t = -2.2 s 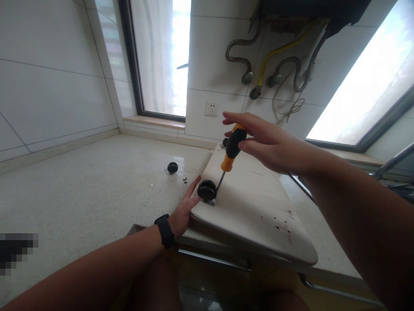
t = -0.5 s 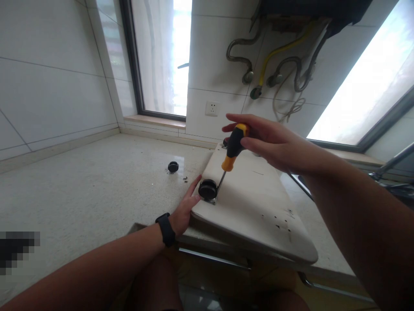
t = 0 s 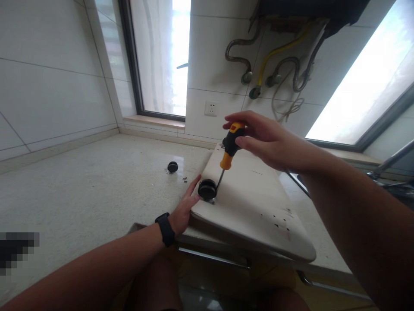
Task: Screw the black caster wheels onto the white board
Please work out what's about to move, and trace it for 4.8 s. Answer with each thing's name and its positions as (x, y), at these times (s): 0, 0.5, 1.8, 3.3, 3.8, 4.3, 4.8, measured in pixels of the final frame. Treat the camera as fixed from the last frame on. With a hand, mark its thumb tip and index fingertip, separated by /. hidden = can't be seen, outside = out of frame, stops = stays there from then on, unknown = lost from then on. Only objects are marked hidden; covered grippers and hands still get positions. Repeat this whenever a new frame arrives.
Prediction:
yellow and black screwdriver: (227, 158) (230, 160) (238, 164) (238, 168) (243, 169) (243, 168) (234, 168)
right hand: (230, 138)/(223, 126) (226, 142)/(234, 130) (229, 143)/(246, 146) (232, 149)/(247, 148) (249, 157)/(240, 140) (236, 149)/(251, 148) (226, 152)/(230, 144)

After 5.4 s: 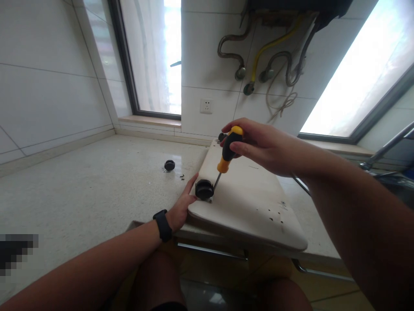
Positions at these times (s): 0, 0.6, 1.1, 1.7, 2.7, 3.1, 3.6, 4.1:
yellow and black screwdriver: (224, 162) (240, 162) (241, 173) (230, 171) (235, 171) stops
right hand: (228, 145)/(221, 137) (244, 136)/(254, 140) (253, 148)/(260, 152) (229, 152)/(227, 140) (230, 151)/(240, 147) (240, 151)/(234, 135) (242, 152)/(235, 131) (246, 159)/(236, 133)

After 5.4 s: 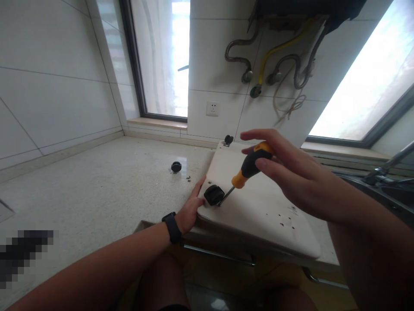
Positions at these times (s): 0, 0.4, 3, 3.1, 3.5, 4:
yellow and black screwdriver: (242, 177) (247, 181) hidden (396, 239) (349, 223) (320, 213)
white board: (253, 198) (253, 199) (277, 195) (276, 194) stops
black caster wheel: (214, 195) (214, 195) (283, 223) (282, 222) stops
left hand: (206, 197)/(207, 175) (207, 197)/(208, 176) (260, 273)/(263, 226) (254, 266)/(261, 224) (244, 254)/(258, 221) (245, 253)/(260, 220)
right hand: (250, 157)/(240, 139) (243, 160)/(267, 167) unknown

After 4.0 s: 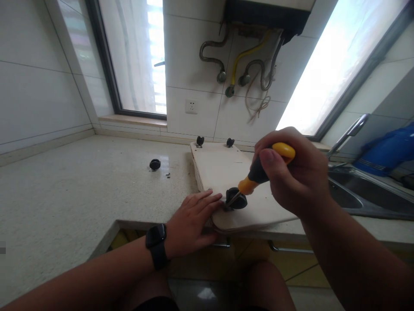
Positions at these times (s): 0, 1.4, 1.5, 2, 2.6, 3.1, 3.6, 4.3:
yellow and black screwdriver: (251, 182) (246, 174) (248, 174) (250, 172) (249, 171) (246, 170) (244, 169) (250, 172)
black caster wheel: (235, 200) (233, 196) (232, 195) (229, 193) stops
left hand: (215, 232)/(226, 202) (225, 238)/(226, 207) (225, 239)/(226, 207) (223, 236)/(225, 204) stops
right hand: (259, 152)/(259, 157) (252, 158)/(240, 137) (249, 158)/(246, 142) (260, 159)/(245, 140) (247, 152)/(255, 148) (239, 152)/(253, 151) (258, 150)/(241, 128) (248, 147)/(262, 148)

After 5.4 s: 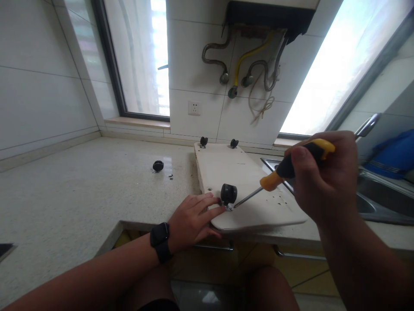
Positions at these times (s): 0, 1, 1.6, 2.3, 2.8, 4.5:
yellow and black screwdriver: (275, 179) (256, 176) (257, 178) (259, 181) (259, 186) hidden
left hand: (223, 238)/(224, 208) (223, 236)/(226, 208) (222, 234)/(225, 208) (222, 234)/(224, 210) (221, 238)/(225, 215) (170, 177)/(170, 178)
right hand: (292, 147)/(307, 148) (263, 162)/(262, 141) (267, 167)/(263, 139) (273, 170)/(262, 143) (268, 169)/(262, 156) unknown

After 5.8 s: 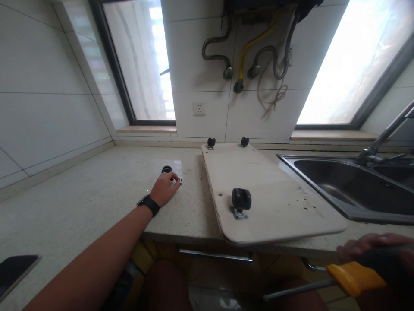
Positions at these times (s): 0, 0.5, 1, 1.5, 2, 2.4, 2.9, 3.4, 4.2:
yellow and black screwdriver: hidden hidden (398, 304) outside outside outside (328, 274) (346, 245) (265, 142)
small dark screw: hidden hidden hidden outside outside (245, 300) (251, 256) (254, 232) (225, 182)
left hand: (178, 181)/(178, 182) (183, 174)/(178, 177) (249, 297)/(249, 308) outside outside (253, 308)/outside (242, 280)/(238, 286) (251, 245)/(239, 204) (235, 243)/(207, 196)

